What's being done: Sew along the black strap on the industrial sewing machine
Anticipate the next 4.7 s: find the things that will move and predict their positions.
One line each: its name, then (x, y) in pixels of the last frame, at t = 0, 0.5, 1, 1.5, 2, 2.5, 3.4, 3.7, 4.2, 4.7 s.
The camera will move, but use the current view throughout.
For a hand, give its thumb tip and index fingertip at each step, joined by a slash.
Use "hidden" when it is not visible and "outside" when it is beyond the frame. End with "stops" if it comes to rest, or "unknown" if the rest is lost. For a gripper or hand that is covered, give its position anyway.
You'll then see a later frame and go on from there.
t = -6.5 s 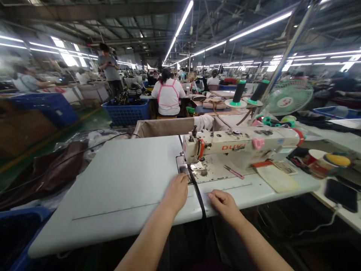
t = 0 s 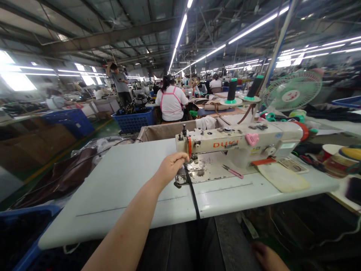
pink thread snips: (233, 172) (233, 172) (229, 173) (208, 166) (197, 168) (190, 168) (189, 167) (188, 167) (188, 168) (197, 170)
left hand: (183, 162)/(188, 164) (177, 163)/(186, 157) (183, 188)/(182, 199) (171, 175)/(174, 172) (163, 169)/(166, 170) (165, 168)/(167, 169) stops

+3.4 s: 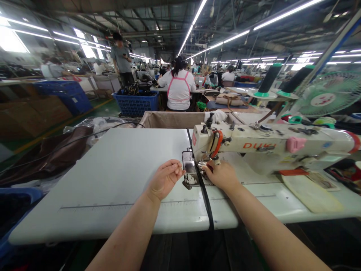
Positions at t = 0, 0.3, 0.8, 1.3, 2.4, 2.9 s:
pink thread snips: (205, 166) (204, 166) (204, 168) (216, 173) (227, 177) (227, 177)
left hand: (178, 165)/(179, 166) (179, 165)/(179, 166) (179, 165)/(180, 166) (179, 165)/(181, 165) (180, 169)/(183, 166) (181, 172)/(183, 171)
right hand: (203, 165)/(209, 167) (203, 166)/(208, 166) (202, 166)/(206, 167) (216, 166)/(218, 163) unknown

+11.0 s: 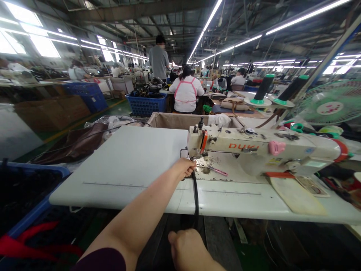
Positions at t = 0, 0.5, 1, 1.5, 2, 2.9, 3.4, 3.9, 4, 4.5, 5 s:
pink thread snips: (219, 172) (219, 172) (219, 172) (219, 172) (219, 172) (219, 172) (219, 172) (219, 172) (219, 172) (216, 174) (204, 200)
left hand: (201, 160)/(194, 164) (192, 185)/(203, 184) (211, 204)/(212, 210) (219, 208)/(225, 209) (194, 171)/(196, 156) (189, 172)/(192, 157) (206, 193)/(207, 194) (202, 204)/(204, 203) (203, 205)/(206, 205) (182, 184)/(183, 184) (183, 179)/(182, 178)
right hand: (176, 245)/(174, 248) outside (257, 251)/(258, 267) (281, 262)/outside outside unknown

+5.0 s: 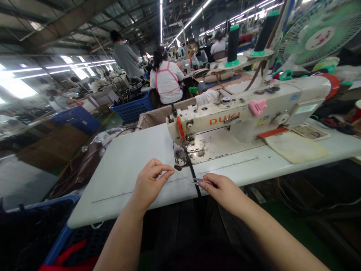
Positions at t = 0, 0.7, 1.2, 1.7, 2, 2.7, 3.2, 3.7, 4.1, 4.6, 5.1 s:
pink thread snips: (202, 181) (198, 179) (230, 141) stops
left hand: (173, 171)/(173, 170) (171, 170)/(172, 169) (182, 185)/(182, 185) (188, 178)/(189, 178) (180, 155)/(181, 155) (184, 149)/(186, 150) (184, 150)/(186, 150) (183, 148)/(185, 149) stops
right hand: (200, 182)/(209, 190) (196, 178)/(205, 188) (208, 159)/(212, 167) (192, 166)/(187, 168) (200, 164)/(196, 168) (199, 164)/(196, 169) (199, 164)/(196, 169) (198, 164)/(195, 169) (198, 164)/(195, 169) (198, 159)/(193, 158) (186, 146)/(192, 150)

